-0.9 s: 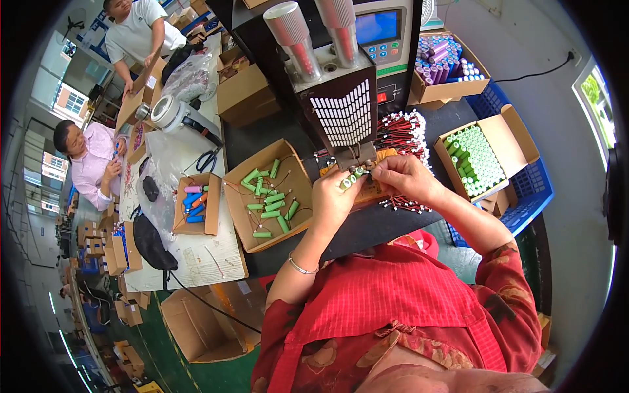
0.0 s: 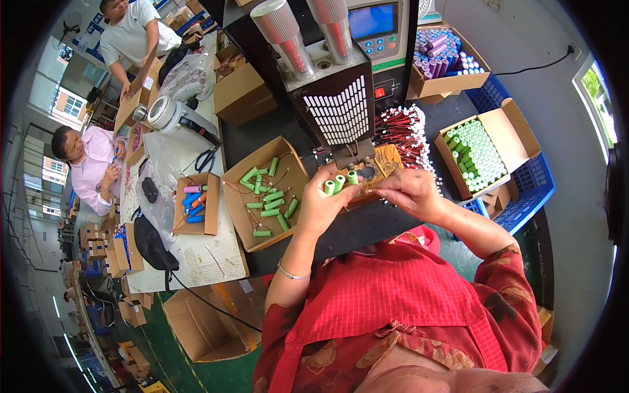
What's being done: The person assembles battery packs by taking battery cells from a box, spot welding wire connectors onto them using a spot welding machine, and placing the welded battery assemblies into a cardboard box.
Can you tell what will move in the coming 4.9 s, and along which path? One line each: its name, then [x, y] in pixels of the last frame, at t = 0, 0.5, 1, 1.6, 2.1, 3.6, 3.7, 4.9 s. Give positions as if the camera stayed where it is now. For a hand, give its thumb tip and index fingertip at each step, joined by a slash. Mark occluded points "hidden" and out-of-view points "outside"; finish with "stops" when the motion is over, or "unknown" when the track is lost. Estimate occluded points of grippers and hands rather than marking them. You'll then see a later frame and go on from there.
green battery cell: [353, 178] [357, 171] [286, 182] stops
green battery cell: [339, 183] [349, 177] [256, 188] [329, 194] [363, 188] [356, 172] [357, 171] [276, 178]
green battery cell: [329, 188] [341, 186] [252, 196] [320, 199] [354, 196] [345, 182] [344, 181] [345, 196]
red and black wire connector: [374, 192] [368, 168] hidden hidden hidden hidden hidden hidden
red and black wire connector: hidden hidden hidden [433, 145] [382, 191] [369, 172] [369, 172] hidden
left hand: [357, 185]/[353, 175] [357, 178]/[354, 172] [267, 184]/[263, 176] [343, 196]/[340, 180] [374, 193]/[372, 179] [357, 179]/[354, 174] [357, 178]/[354, 172] [356, 203]/[353, 183]
right hand: [381, 194]/[377, 188] [370, 171]/[373, 176] [428, 146]/[428, 143] [437, 161]/[438, 159] [391, 198]/[389, 201] [373, 173]/[371, 175] [372, 172]/[372, 175] [450, 157]/[452, 159]

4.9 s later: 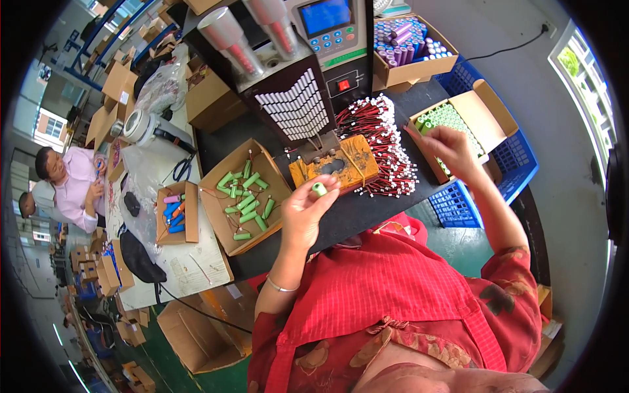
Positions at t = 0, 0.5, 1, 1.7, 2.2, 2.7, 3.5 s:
green battery cell: [319, 190] [346, 187] [331, 163] [333, 176] [330, 164] [329, 165] [249, 198]
red and black wire connector: [413, 131] [360, 200] [344, 161] [362, 198] [355, 170] [343, 168] hidden
left hand: [331, 195]/[326, 176] [356, 192]/[353, 178] [337, 169]/[330, 159] [333, 189]/[332, 176] [330, 171]/[325, 160] [328, 172]/[325, 163] [258, 194]/[254, 186]
right hand: [424, 142]/[426, 144] [364, 201]/[362, 195] [348, 163]/[352, 171] [370, 202]/[366, 198] [356, 171]/[350, 161] [355, 173]/[344, 165] [429, 135]/[419, 119]

